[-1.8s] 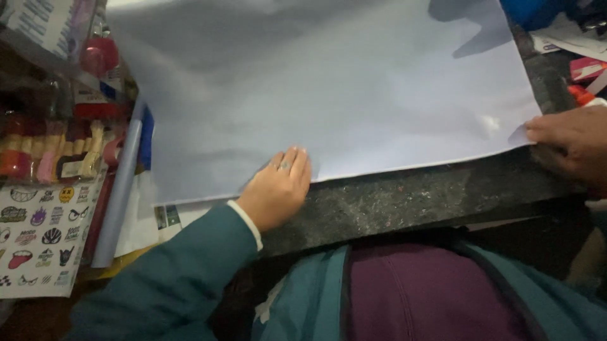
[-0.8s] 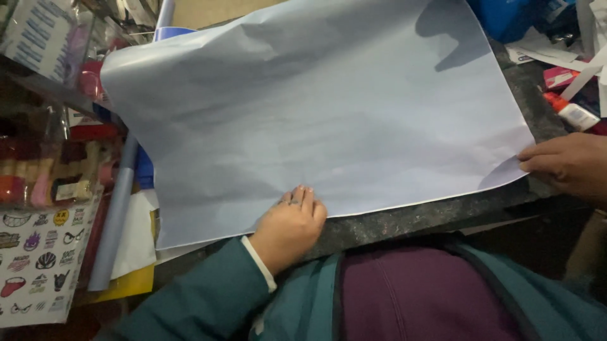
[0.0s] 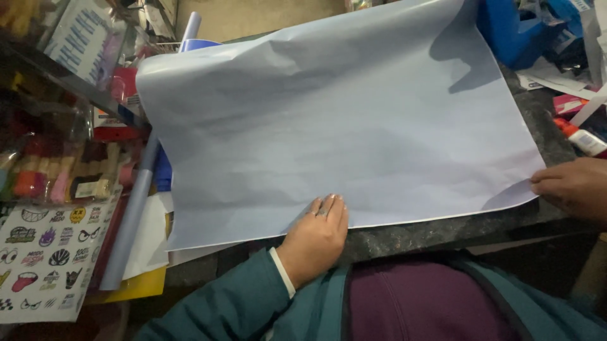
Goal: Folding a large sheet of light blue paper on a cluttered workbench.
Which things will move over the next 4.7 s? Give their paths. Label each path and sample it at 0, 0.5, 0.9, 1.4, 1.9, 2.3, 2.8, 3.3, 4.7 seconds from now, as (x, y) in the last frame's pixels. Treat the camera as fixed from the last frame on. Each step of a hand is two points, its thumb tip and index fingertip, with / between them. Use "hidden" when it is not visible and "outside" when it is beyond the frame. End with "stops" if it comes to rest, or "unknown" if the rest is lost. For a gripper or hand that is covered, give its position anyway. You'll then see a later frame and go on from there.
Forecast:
large light blue paper sheet: (330, 126) (336, 129) (344, 133) (341, 132) (343, 128) (355, 127) (350, 132) (351, 130) (357, 135)
left hand: (341, 232)/(341, 204) (339, 241)/(341, 215) (339, 243)/(341, 214) (340, 241)/(338, 217) (341, 250)/(336, 230) (108, 81)/(108, 63) (165, 78)/(164, 68) (146, 43)/(149, 31) (347, 70)/(341, 37)
right hand: (552, 198)/(538, 189) (565, 208)/(555, 206) (530, 199)/(505, 177) (328, 153)/(333, 104) (321, 143)/(338, 92) (322, 144)/(341, 93) (324, 143)/(343, 92) (322, 143)/(344, 92) (319, 146)/(345, 93)

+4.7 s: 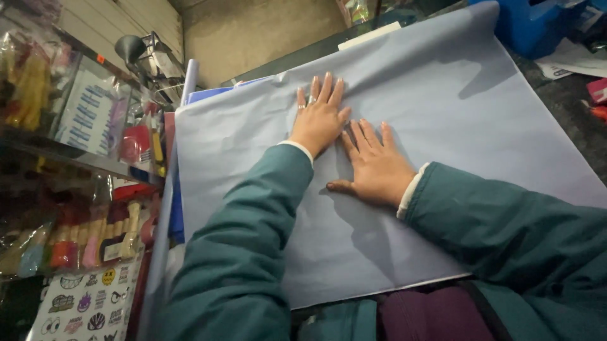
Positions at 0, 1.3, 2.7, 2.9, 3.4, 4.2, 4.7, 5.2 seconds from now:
large light blue paper sheet: (365, 169) (362, 170) (339, 147) (340, 150) (340, 156) (346, 154) (340, 160) (342, 161)
left hand: (345, 107)/(335, 77) (350, 100)/(341, 71) (368, 140)/(350, 104) (369, 143)/(349, 106) (428, 221)/(400, 160) (437, 223)/(405, 159) stops
right hand: (328, 186)/(346, 130) (330, 188)/(346, 133) (447, 120)/(498, 80) (450, 116)/(509, 78) (445, 116)/(504, 77) (478, 17)/(496, 5) (348, 100)/(359, 55) (358, 89)/(374, 39)

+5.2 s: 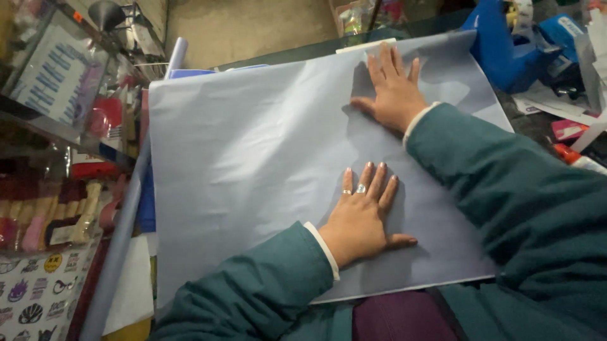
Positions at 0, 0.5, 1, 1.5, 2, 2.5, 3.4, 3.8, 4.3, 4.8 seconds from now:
large light blue paper sheet: (329, 166) (319, 158) (332, 149) (329, 149) (327, 151) (335, 154) (350, 155) (353, 155) (348, 152) (348, 145)
left hand: (414, 241)/(392, 174) (406, 241)/(391, 178) (406, 237)/(390, 174) (406, 236)/(390, 173) (408, 237)/(392, 172) (410, 236)/(394, 173) (377, 174)/(349, 125) (420, 144)/(395, 97) (410, 92)/(377, 55) (445, 63)/(407, 31)
right hand: (354, 97)/(375, 51) (593, 199)/(606, 189) (585, 250)/(575, 256) (578, 245)/(569, 249) (579, 246)/(568, 255) (574, 250)/(562, 260) (565, 250)/(553, 262) stops

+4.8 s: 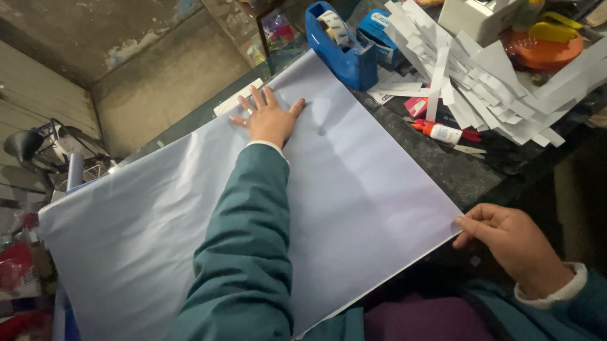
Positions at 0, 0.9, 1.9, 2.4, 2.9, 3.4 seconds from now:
large light blue paper sheet: (251, 204) (255, 195) (263, 213) (259, 216) (259, 219) (258, 212)
left hand: (303, 101)/(264, 87) (325, 72)/(300, 57) (262, 131)/(232, 115) (210, 139)/(181, 128) (215, 135)/(188, 117) (300, 85)/(277, 69)

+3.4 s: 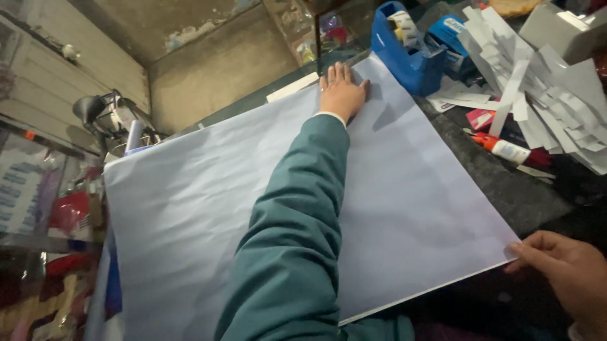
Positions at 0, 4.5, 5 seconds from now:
large light blue paper sheet: (303, 199) (345, 183) (330, 186)
left hand: (366, 81)/(345, 62) (279, 123)/(266, 112) (305, 145)/(292, 129)

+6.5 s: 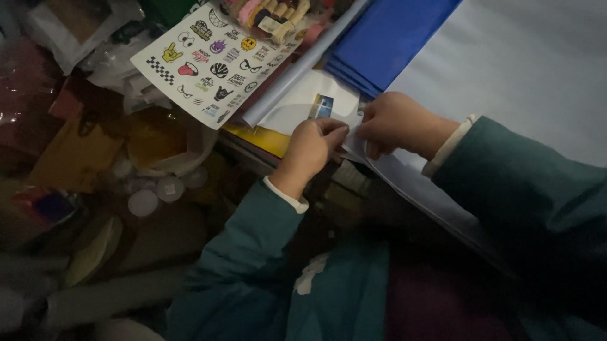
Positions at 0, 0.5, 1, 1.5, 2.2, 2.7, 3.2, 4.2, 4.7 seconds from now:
large light blue paper sheet: (507, 104) (492, 105) (484, 104) (474, 102) (476, 103) (480, 102) (479, 102) stops
left hand: (345, 130)/(346, 130) (341, 131)/(346, 133) (347, 148)/(346, 137) (348, 153)/(353, 146) (349, 152)/(352, 148) (346, 155)/(352, 149) (349, 155)/(354, 151) (342, 154)/(348, 153) (342, 154)/(346, 152)
right hand: (360, 135)/(370, 144) (348, 140)/(357, 144) (359, 131)/(346, 116) (364, 133)/(357, 127) (369, 135)/(360, 130) (363, 133)/(358, 128) (362, 133)/(352, 129) (361, 135)/(353, 131) (354, 138)/(350, 135)

